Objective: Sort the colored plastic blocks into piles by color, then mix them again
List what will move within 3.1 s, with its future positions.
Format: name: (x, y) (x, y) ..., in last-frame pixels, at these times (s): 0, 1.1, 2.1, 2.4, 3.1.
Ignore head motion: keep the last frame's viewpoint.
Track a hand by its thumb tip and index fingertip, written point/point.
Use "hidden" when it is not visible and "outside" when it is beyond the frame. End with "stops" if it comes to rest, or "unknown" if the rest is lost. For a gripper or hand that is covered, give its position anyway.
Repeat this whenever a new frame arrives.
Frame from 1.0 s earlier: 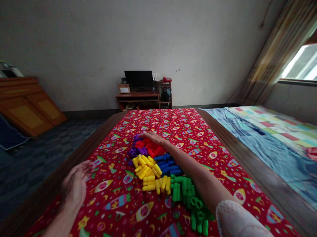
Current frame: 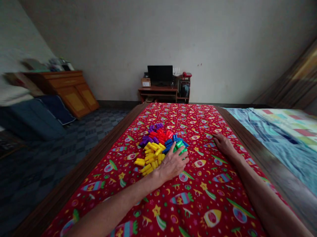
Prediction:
pile of colored plastic blocks: (159, 147) (148, 139) (149, 136) (150, 136) (151, 144)
left hand: (186, 164)/(188, 162) (180, 141)/(181, 136) (153, 146)/(149, 129) (152, 134)/(147, 119) (145, 123)/(147, 120)
right hand: (214, 139)/(211, 136) (219, 138)/(218, 137) (156, 125)/(155, 132) (156, 123)/(150, 128) unknown

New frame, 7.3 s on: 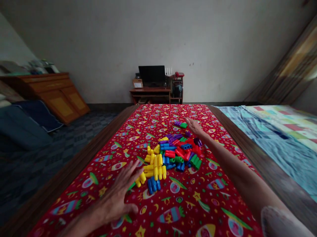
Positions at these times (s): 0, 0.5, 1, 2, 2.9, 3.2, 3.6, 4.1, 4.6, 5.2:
pile of colored plastic blocks: (169, 155) (180, 151) (173, 149) (173, 147) (172, 148) (170, 150) stops
purple plastic block: hidden hidden hidden hidden hidden hidden (192, 142) (216, 128) (218, 131) (218, 131)
left hand: (137, 202)/(141, 166) (169, 167)/(167, 140) (159, 128)/(163, 128) (159, 144)/(161, 135) (167, 141)/(168, 139) (159, 136)/(161, 130) (150, 138)/(154, 134) stops
right hand: (184, 119)/(181, 122) (179, 132)/(177, 135) (185, 139)/(182, 133) (189, 138)/(186, 135) (180, 144)/(178, 138) (186, 136)/(183, 135) (194, 145)/(190, 141) (214, 129)/(215, 127) (178, 144)/(174, 140) (189, 141)/(184, 138)

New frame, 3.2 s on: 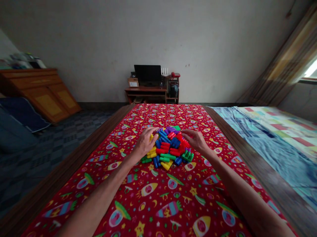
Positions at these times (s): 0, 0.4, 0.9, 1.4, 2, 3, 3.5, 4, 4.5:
purple plastic block: hidden (189, 140) (211, 128) (213, 130) stops
purple plastic block: hidden (185, 133) (185, 133) (185, 133) (186, 132) (207, 134) stops
purple plastic block: hidden hidden hidden hidden hidden hidden hidden (185, 146) (207, 131)
left hand: (156, 135)/(158, 129) (148, 137)/(151, 133) stops
right hand: (183, 135)/(180, 134) (190, 144)/(187, 140) (210, 129)/(210, 127) (175, 143)/(172, 139) (185, 140)/(181, 137) (187, 135)/(185, 133) (199, 133)/(197, 135) (188, 147)/(189, 146) (206, 131)/(208, 133)

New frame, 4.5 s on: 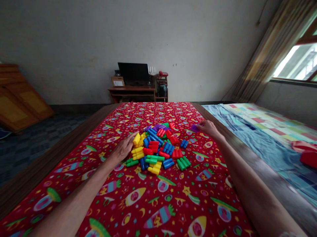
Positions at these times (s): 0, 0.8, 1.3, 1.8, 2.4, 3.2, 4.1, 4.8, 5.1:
purple plastic block: hidden (166, 126) (194, 124) (195, 123) (196, 121) (196, 121) hidden hidden hidden
purple plastic block: hidden hidden hidden hidden hidden hidden (145, 137) (164, 119) (198, 116)
left hand: (135, 137)/(139, 134) (135, 138)/(138, 133) (134, 138)/(138, 133) (135, 138)/(138, 133) (135, 139)/(139, 133) (132, 136)/(135, 128) (146, 139)/(144, 135) (140, 136)/(147, 136) (133, 133)/(138, 130)
right hand: (196, 126)/(199, 129) (169, 128)/(167, 125) (196, 122)/(194, 121) (193, 125)/(193, 123) (165, 132)/(164, 132) (165, 132)/(160, 127) (196, 120)/(196, 117) (166, 122)/(167, 125) (198, 118)/(198, 119)

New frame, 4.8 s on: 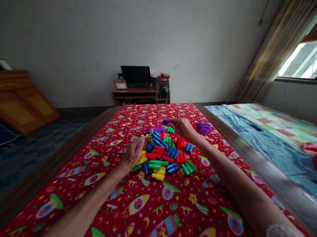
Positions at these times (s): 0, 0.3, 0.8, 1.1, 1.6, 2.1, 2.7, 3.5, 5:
purple plastic block: (167, 122) (201, 118) hidden hidden hidden hidden hidden hidden hidden
purple plastic block: (148, 131) (148, 131) (147, 130) (153, 125) (165, 128) (200, 123) hidden hidden hidden
purple plastic block: hidden (158, 130) (158, 130) (158, 130) (158, 130) (158, 130) (162, 129) (198, 125) hidden
left hand: (143, 139)/(151, 139) (136, 136)/(141, 133) (153, 130)/(150, 130) (155, 126)/(153, 120) (163, 132)/(165, 129) (156, 127)/(158, 125) (158, 129)/(160, 130) (158, 135)/(160, 136) (141, 125)/(148, 127)
right hand: (170, 125)/(171, 128) (202, 120)/(202, 121) (188, 118)/(190, 123) (170, 128)/(167, 124) (170, 129)/(168, 130) (202, 123)/(202, 124) (167, 130)/(166, 126) (200, 121)/(200, 125) (165, 129)/(160, 126)

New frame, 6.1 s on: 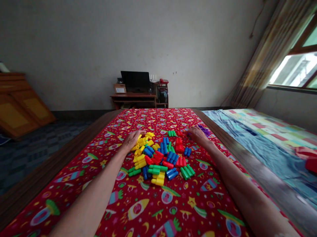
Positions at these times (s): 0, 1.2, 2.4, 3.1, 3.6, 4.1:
pile of colored plastic blocks: (159, 157) (158, 161) stops
red plastic block: hidden hidden (172, 149) (182, 132) (177, 129) hidden
left hand: (142, 130)/(146, 133) (141, 130)/(146, 133) (138, 138)/(142, 137) stops
right hand: (189, 135)/(187, 136) (163, 133)/(157, 133) (173, 153)/(169, 155) (181, 133)/(182, 134) (165, 143)/(157, 137) (174, 133)/(172, 133)

